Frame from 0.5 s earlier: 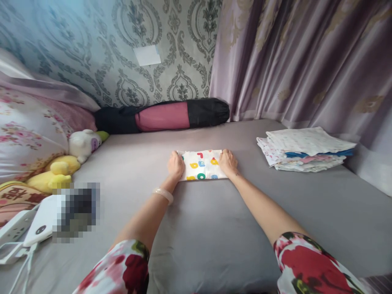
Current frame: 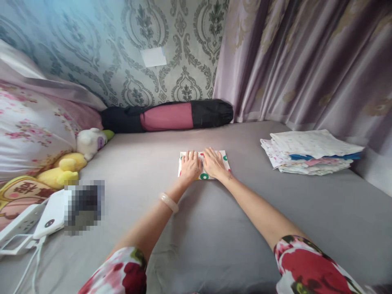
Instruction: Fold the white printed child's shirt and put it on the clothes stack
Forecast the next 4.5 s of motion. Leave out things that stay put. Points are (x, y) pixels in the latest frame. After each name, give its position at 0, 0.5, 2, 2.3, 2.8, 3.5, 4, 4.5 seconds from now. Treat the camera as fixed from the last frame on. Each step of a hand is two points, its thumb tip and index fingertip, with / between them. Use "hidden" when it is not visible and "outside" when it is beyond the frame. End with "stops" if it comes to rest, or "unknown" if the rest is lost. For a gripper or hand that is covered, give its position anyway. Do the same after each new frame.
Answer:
right hand: (206, 158)/(204, 153) (203, 163)/(202, 155) (217, 162)/(216, 154) (203, 165)/(204, 156) (202, 166)/(204, 158) (203, 164)/(201, 155) (203, 163)/(201, 155) (206, 159)/(210, 151)

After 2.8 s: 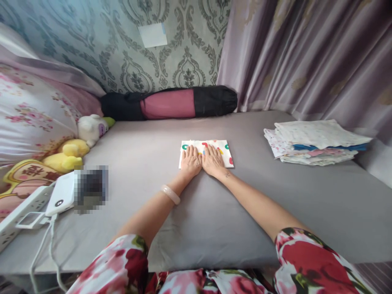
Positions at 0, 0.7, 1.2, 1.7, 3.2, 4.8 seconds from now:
left hand: (200, 155)/(195, 148) (201, 153)/(201, 145) (201, 150)/(200, 143) (199, 147)/(192, 140) (203, 157)/(196, 149) (192, 143)/(191, 142)
right hand: (203, 155)/(205, 147) (204, 152)/(203, 144) (204, 152)/(202, 144) (208, 148)/(212, 140) (208, 155)/(212, 147) (217, 143)/(215, 141)

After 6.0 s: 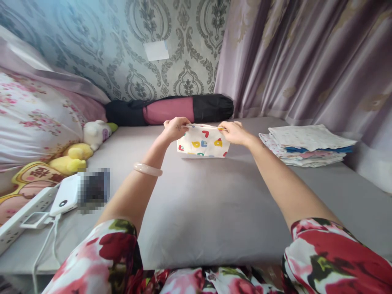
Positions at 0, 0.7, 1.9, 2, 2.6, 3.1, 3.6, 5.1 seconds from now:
white child's shirt with colorful prints: (203, 140) (204, 153) (204, 160) stops
left hand: (185, 127)/(190, 126) (184, 159)/(191, 158) (201, 157)/(200, 150) (201, 157)/(200, 150) (201, 155)/(200, 149) (200, 155)/(189, 148) (195, 155)/(189, 149) (195, 154)/(189, 149)
right hand: (224, 131)/(217, 131) (223, 161)/(215, 159) (203, 157)/(202, 149) (204, 157)/(203, 149) (204, 155)/(203, 148) (206, 154)/(213, 147) (211, 155)/(216, 148) (211, 153)/(216, 146)

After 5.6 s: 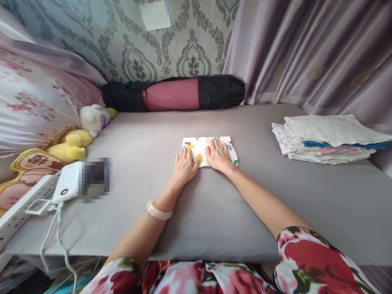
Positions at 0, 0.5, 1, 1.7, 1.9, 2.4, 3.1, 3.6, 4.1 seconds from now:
left hand: (199, 159)/(191, 149) (195, 159)/(188, 149) (191, 159)/(187, 149) (171, 150)/(172, 151) (169, 150)/(171, 151) (170, 151)/(172, 152) (194, 159)/(194, 150) (197, 160)/(194, 151) (198, 161)/(194, 151)
right hand: (207, 149)/(211, 141) (199, 145)/(202, 136) (199, 147)/(202, 139) (192, 146)/(196, 138) (188, 148)/(191, 140) (179, 153)/(184, 143) (197, 149)/(199, 140) (200, 148)/(201, 139) (206, 147)/(209, 139)

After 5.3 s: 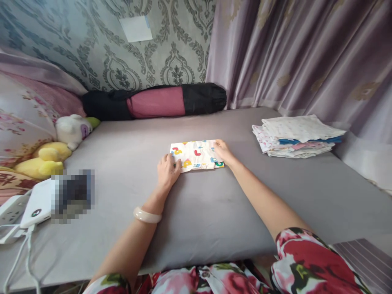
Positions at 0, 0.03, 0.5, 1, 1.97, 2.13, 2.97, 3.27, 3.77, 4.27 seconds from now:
white child's shirt with colorful prints: (196, 155) (196, 155) (196, 156) (196, 156) (211, 149) (230, 144) (305, 114) (305, 117) (304, 123) (299, 127)
left hand: (178, 160)/(173, 154) (177, 159)/(172, 154) (172, 154)/(170, 157) (173, 155)/(172, 156) (193, 139)/(190, 141) (209, 134)/(206, 137) (279, 112)/(275, 115) (286, 114)/(279, 117) (280, 125)/(277, 127) (289, 132)/(284, 126)
right hand: (214, 143)/(212, 144) (216, 143)/(213, 144) (218, 149)/(219, 150) (214, 148)/(219, 148) (232, 145)/(235, 145) (249, 140)/(251, 140) unknown

